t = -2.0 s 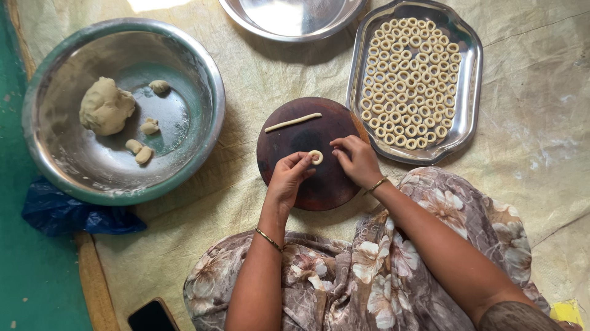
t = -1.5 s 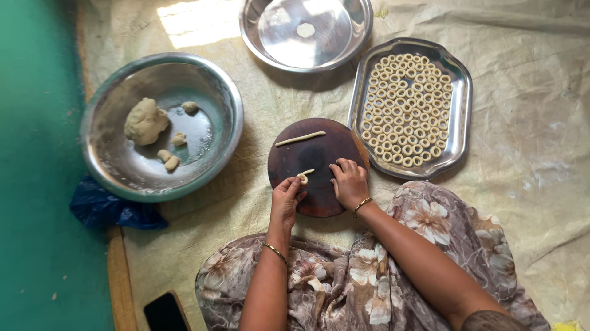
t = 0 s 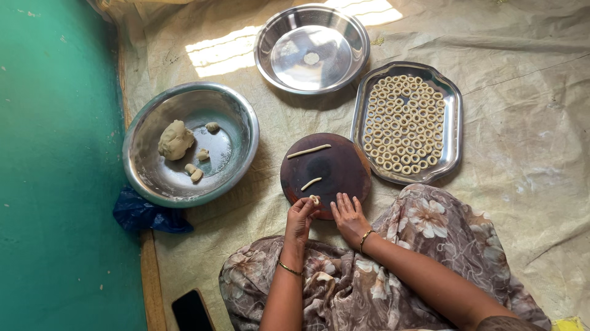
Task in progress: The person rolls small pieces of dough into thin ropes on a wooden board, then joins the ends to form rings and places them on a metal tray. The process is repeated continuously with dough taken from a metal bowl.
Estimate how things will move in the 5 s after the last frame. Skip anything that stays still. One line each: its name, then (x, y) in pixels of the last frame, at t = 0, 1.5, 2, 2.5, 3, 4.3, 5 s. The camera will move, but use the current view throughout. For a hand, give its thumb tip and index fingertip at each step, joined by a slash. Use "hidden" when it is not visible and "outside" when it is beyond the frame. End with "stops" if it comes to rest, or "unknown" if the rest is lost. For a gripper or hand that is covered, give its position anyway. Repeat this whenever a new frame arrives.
small dough ring: (314, 200) (312, 200) (311, 204) (313, 194) (329, 196) (329, 208) (383, 144)
left hand: (311, 200)/(313, 199) (305, 198)/(311, 198) (306, 197)/(312, 200) (293, 192)/(311, 194) (318, 199)/(331, 199) (324, 205)/(327, 206) (302, 157)/(304, 154)
right hand: (341, 220)/(334, 201) (338, 219)/(333, 200) (335, 216)/(333, 203) (329, 201)/(329, 193) (331, 199)/(332, 196) (331, 205)/(329, 202) (386, 145)/(385, 141)

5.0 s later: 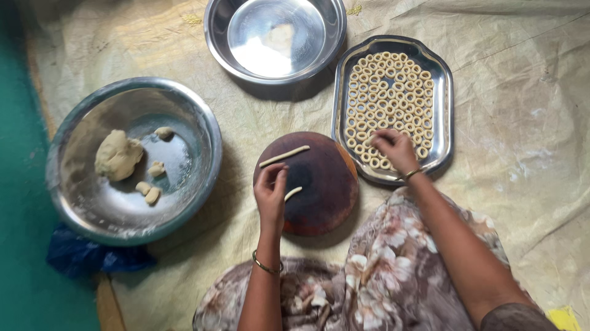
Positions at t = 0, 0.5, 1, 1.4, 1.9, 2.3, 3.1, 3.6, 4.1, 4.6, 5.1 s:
small dough ring: (372, 140) (417, 88) (407, 80) hidden hidden hidden hidden hidden hidden hidden hidden
short dough rope, shaped into a ring: (292, 192) (292, 192) (292, 192) (292, 192) (297, 190) (300, 174) (299, 165) (318, 183) (322, 181) (326, 179) (329, 176)
left hand: (283, 173)/(285, 167) (272, 166)/(268, 156) (274, 159)/(273, 151) (263, 159)/(264, 153) (275, 158)/(278, 156) (291, 172)/(297, 168) (281, 163)/(287, 159) (286, 168)/(318, 156) (279, 169)/(310, 153) (275, 168)/(305, 150) (284, 167)/(328, 158)
right hand: (376, 141)/(375, 136) (416, 85)/(418, 83) (408, 79)/(412, 76) (407, 75)/(405, 69) (302, 187)/(299, 177) (307, 173)/(305, 166) (311, 172)/(307, 163) (322, 151)/(332, 124) (292, 176)/(304, 141) (282, 175)/(307, 151) (330, 138)/(345, 110)

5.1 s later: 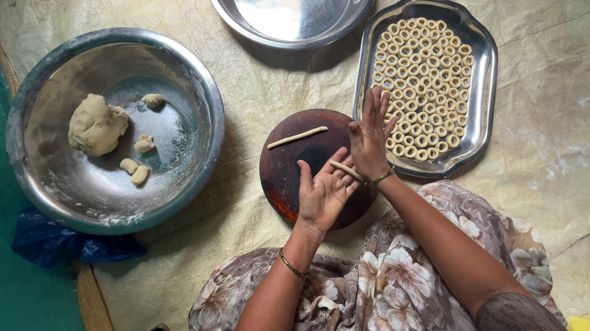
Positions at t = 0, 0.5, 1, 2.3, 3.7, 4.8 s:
short dough rope, shaped into a ring: (347, 170) hidden hidden hidden hidden (299, 153)
left hand: (298, 160)/(347, 149) (284, 157)/(323, 141) (293, 161)/(343, 145) (288, 174)/(311, 138) (289, 162)/(332, 137) (290, 151)/(289, 141)
right hand: (353, 127)/(370, 93) (290, 161)/(325, 144) (330, 154)/(341, 104) (294, 197)/(294, 149) (295, 156)/(319, 122) (315, 164)/(311, 153)

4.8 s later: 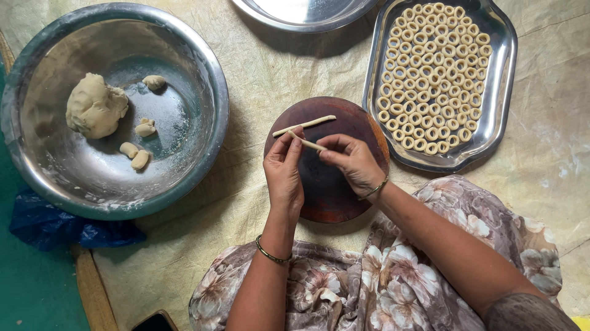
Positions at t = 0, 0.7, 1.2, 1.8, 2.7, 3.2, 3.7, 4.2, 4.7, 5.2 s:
short dough rope, shaped into a ring: (308, 143) (319, 147) (316, 147) (317, 145) (323, 147) (321, 151) (322, 162) (316, 148) (322, 156) (322, 155)
left hand: (298, 140)/(297, 129) (307, 143)/(301, 134) (308, 143)/(306, 133) (312, 143)/(314, 137) (317, 143)/(322, 141) (316, 145)/(320, 143) (319, 158)/(323, 159) (309, 147)/(314, 146) (317, 154)/(324, 150) (315, 149)/(321, 154)
right hand: (323, 154)/(319, 143) (334, 137)/(338, 121) (324, 146)/(325, 135) (323, 149)/(325, 142) (327, 151)/(326, 142) (329, 153)/(328, 147) (324, 162)/(328, 147) (333, 145)/(333, 135) (328, 155)/(327, 148) (328, 156)/(326, 150)

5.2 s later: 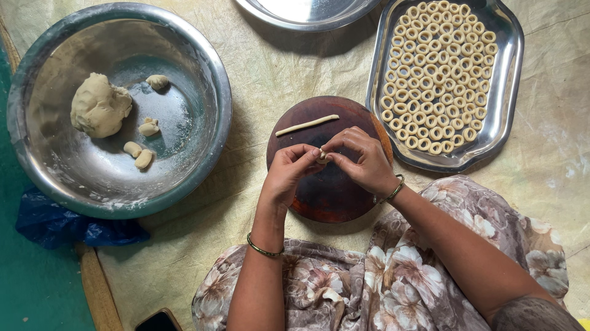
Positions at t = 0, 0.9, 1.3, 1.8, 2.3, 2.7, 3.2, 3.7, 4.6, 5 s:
short dough rope, shaped into a ring: (324, 156) (319, 158) (302, 138) (298, 138) (297, 135) (301, 140) (301, 139) (302, 142) (319, 139) (324, 140)
left hand: (317, 151)/(323, 155) (315, 151)/(323, 157) (293, 139)/(303, 135) (290, 136)/(299, 140) (295, 140)/(299, 136) (294, 138)/(302, 140) (295, 138)/(302, 141) (291, 137)/(302, 140) (324, 149)/(324, 143) (327, 150)/(329, 145)
right hand: (330, 157)/(328, 151) (331, 154)/(327, 141) (333, 148)/(330, 139) (331, 152)/(328, 142) (329, 153)/(327, 146) (329, 154)/(327, 147) (329, 155)/(327, 148) (329, 156)/(327, 149) (341, 144)/(341, 138) (339, 144)/(338, 140)

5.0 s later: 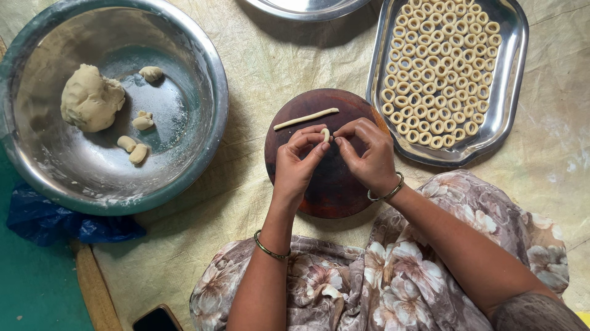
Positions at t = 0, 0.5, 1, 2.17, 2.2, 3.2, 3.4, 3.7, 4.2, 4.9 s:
short dough rope, shaped into a ring: (325, 136) (317, 137) (306, 128) (313, 128) (314, 129) (323, 146) (327, 148) (327, 150) (320, 138) (311, 130)
left hand: (328, 146)/(330, 141) (309, 136)/(321, 131) (302, 133)/(312, 132) (306, 131)/(315, 123) (306, 129)/(315, 120) (322, 142)/(324, 146) (328, 148)/(328, 150) (327, 148)/(330, 151) (308, 136)/(317, 137) (311, 137)/(317, 131)
right hand: (340, 140)/(339, 136) (343, 133)/(343, 130) (336, 137)/(337, 124) (335, 134)/(334, 121) (335, 134)/(334, 121) (330, 145)/(327, 135) (330, 147)/(328, 142) (331, 150)/(327, 139) (337, 140)/(333, 128) (340, 133)/(336, 127)

